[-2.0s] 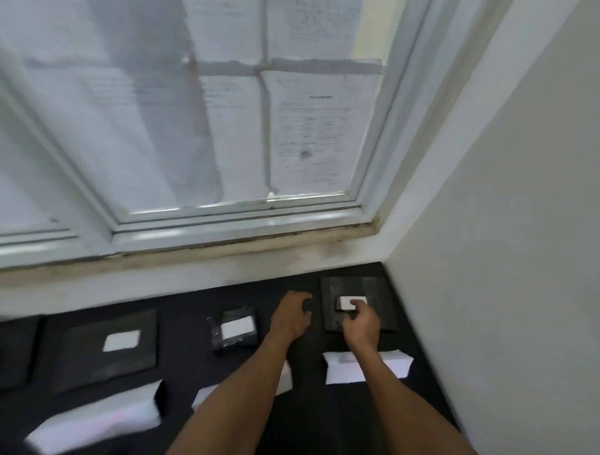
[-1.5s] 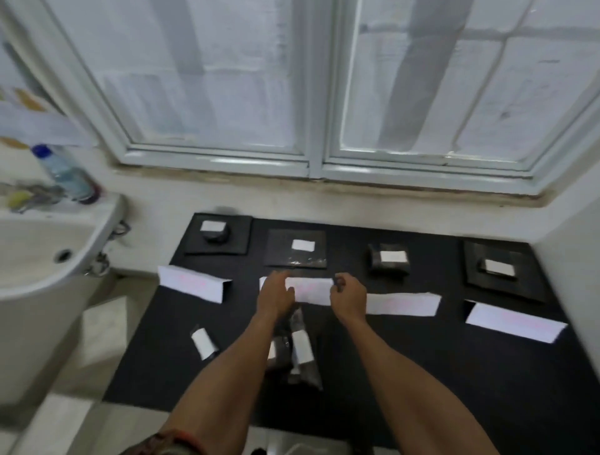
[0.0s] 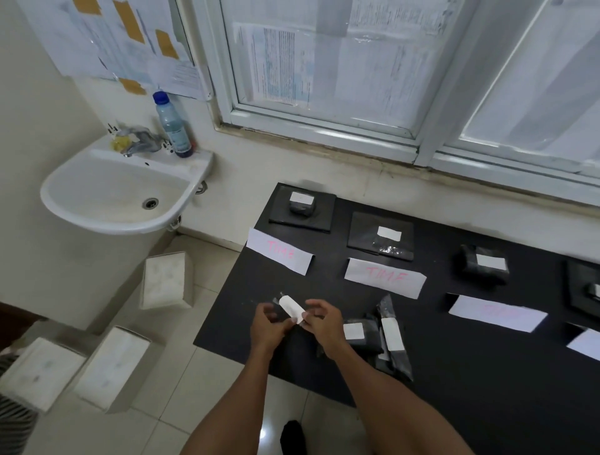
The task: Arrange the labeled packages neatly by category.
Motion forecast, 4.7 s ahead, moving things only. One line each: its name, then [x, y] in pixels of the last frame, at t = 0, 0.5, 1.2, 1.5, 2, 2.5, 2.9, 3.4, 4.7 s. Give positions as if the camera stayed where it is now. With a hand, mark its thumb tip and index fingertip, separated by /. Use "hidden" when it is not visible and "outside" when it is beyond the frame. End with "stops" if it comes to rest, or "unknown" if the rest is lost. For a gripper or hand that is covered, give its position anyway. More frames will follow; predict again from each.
small slim black package with white label: [291, 309] [329, 302] [367, 290] [362, 293] [366, 290] [381, 269] [371, 243] [308, 197] [304, 196]
left hand: [296, 321]/[279, 307] [321, 306]/[318, 295] [359, 296]/[359, 283] [346, 295]/[354, 285] [354, 292]/[357, 283] [373, 269]/[378, 263] [364, 238]/[367, 233] [300, 190]/[301, 185] [302, 200]/[298, 179]
right hand: [305, 316]/[305, 307] [335, 317]/[338, 300] [377, 303]/[378, 287] [374, 304]/[374, 290] [370, 300]/[372, 289] [391, 278]/[391, 270] [379, 246]/[378, 239] [322, 196]/[320, 189] [336, 212]/[342, 198]

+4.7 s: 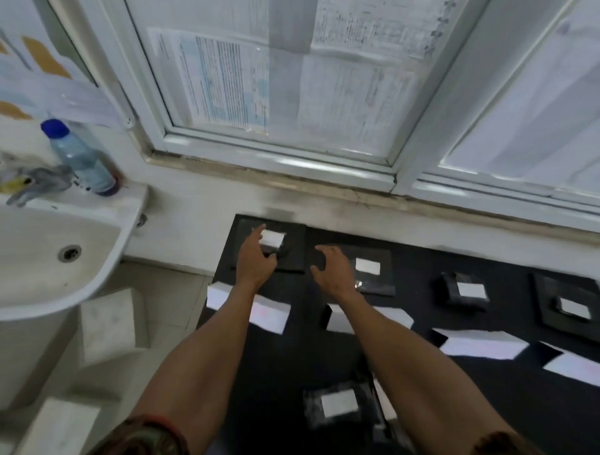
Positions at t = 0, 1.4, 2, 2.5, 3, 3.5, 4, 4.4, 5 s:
glossy black wrapped package with white label: [338, 405] [386, 371] [376, 321] [364, 265] [361, 262] stops
long narrow black package with white label: [385, 402] [385, 402] [385, 402] [385, 402] [385, 402] [385, 402] [385, 391] [385, 396] [398, 401]
left hand: [271, 257]/[264, 228] [422, 432]/[380, 404] [360, 351]/[354, 340] [341, 274]/[345, 265] [346, 264]/[345, 265] [388, 300]/[375, 282] [400, 418]/[397, 395] [367, 453]/[361, 413] [417, 451]/[423, 415]
right hand: [313, 266]/[318, 246] [413, 416]/[416, 387] [423, 352]/[433, 337] [393, 282]/[398, 272] [387, 276]/[388, 272] [407, 319]/[409, 305] [407, 429]/[412, 400] [414, 445]/[410, 429] outside/[436, 432]

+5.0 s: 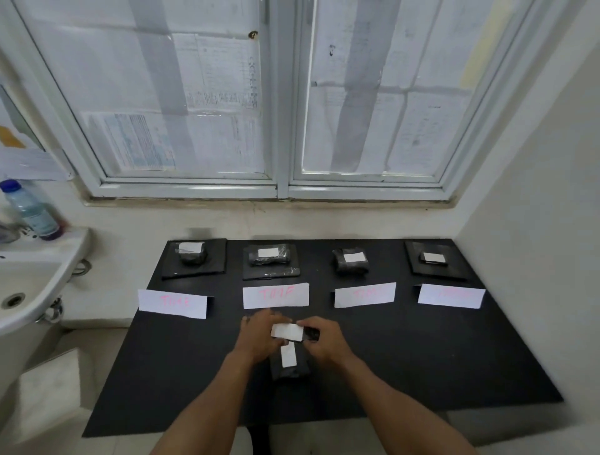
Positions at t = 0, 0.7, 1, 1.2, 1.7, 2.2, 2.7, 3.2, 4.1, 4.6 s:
long narrow black package with white label: [290, 332] [317, 295] [331, 279] [330, 263] [314, 259] [346, 258] [351, 268] [341, 257] [357, 246] [362, 246]
chunky black package with white label: [352, 261] [352, 261] [352, 261] [352, 261] [350, 260] [387, 243] [370, 240] [352, 242] [358, 256] [358, 256]
left hand: [287, 343]/[291, 319] [315, 299]/[311, 282] [327, 279]/[321, 273] [326, 259]/[323, 257] [323, 253]/[311, 245] [349, 248]/[345, 245] [352, 252]/[347, 247] [344, 240]/[339, 236] [349, 238]/[339, 220] [264, 311]/[260, 296]
right hand: [303, 341]/[299, 326] [325, 303]/[328, 288] [339, 279]/[345, 267] [347, 263]/[359, 238] [367, 264]/[355, 241] [397, 247]/[393, 227] [379, 244]/[373, 223] [368, 256]/[359, 229] [361, 242]/[360, 224] [287, 304]/[290, 294]

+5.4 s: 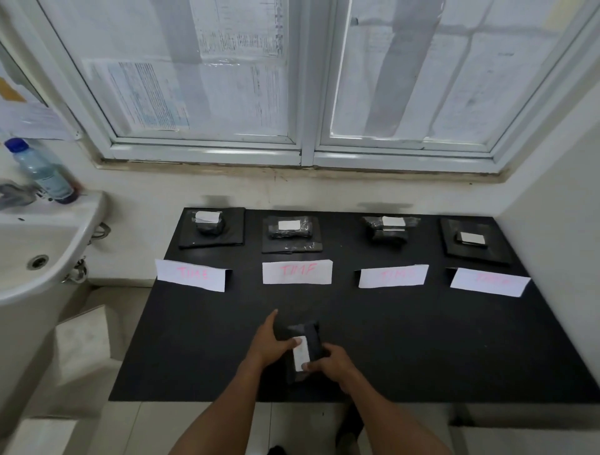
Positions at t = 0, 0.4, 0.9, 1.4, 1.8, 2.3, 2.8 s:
flat matte black package with white label: [302, 353] [297, 320] [294, 298] [282, 247] [260, 226] [260, 224] [290, 223]
left hand: [300, 342]/[277, 313] [292, 300]/[291, 308] [284, 308]/[288, 292] [268, 250]/[265, 229] [246, 230]/[243, 219] [244, 227]/[243, 219] [273, 220]/[277, 215]
right hand: [303, 373]/[309, 355] [304, 330]/[311, 295] [301, 307]/[303, 285] [296, 253]/[295, 241] [300, 228]/[300, 207] [305, 220]/[303, 204] [301, 217]/[302, 202]

